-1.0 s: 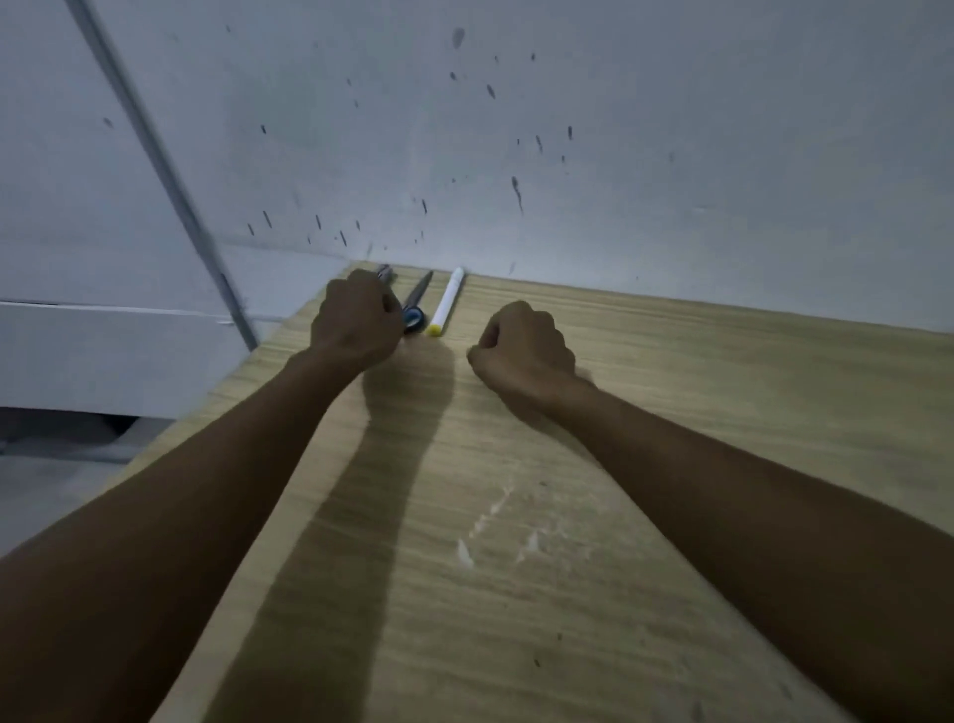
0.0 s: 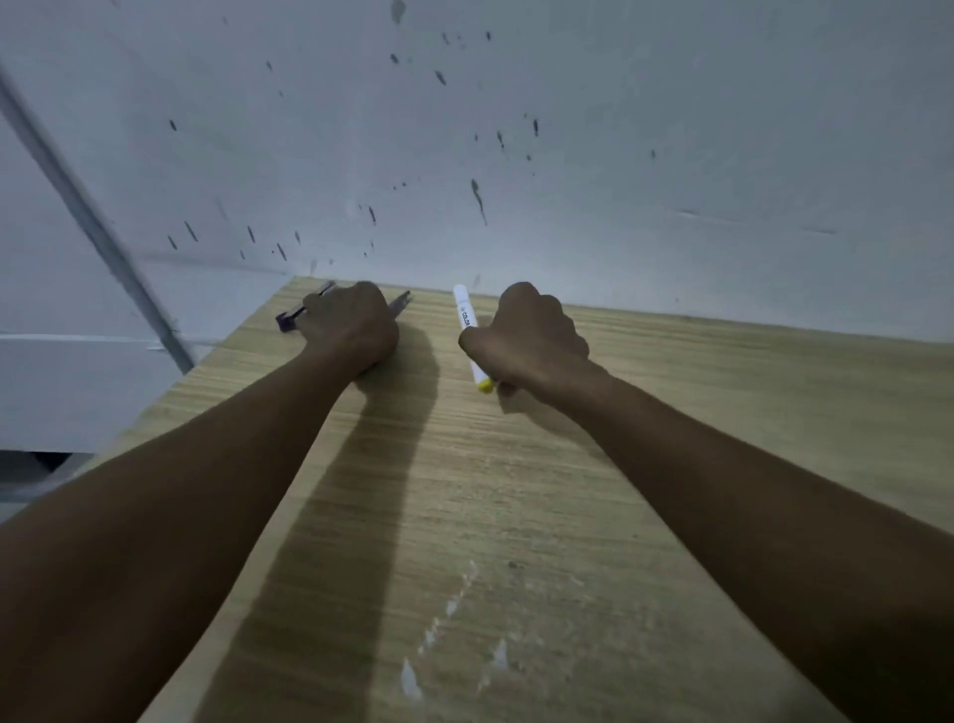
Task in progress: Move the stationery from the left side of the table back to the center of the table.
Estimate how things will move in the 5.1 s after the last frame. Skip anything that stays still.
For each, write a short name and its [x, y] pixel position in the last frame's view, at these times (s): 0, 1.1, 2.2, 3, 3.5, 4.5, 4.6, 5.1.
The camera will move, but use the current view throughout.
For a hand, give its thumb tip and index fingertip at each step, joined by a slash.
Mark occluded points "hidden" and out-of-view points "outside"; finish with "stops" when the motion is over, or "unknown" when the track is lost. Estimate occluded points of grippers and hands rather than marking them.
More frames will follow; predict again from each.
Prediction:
scissors with blue and black handles: [383, 315] [703, 584] [678, 559] [578, 509] stops
white marker with yellow end: [473, 337] outside outside outside stops
small metal stapler: [304, 306] [304, 306] [304, 306] [304, 306] [317, 300] [626, 609] [707, 692] outside
left hand: [392, 307]/[366, 322] outside/[887, 680] outside/[886, 693] [382, 397]/[363, 376] [331, 319]/[292, 305] [639, 603]/[583, 600] [715, 682]/[647, 675] outside
right hand: [478, 338]/[492, 332] outside outside [475, 483]/[517, 458] [396, 371]/[428, 357] [717, 700]/[752, 659] outside outside

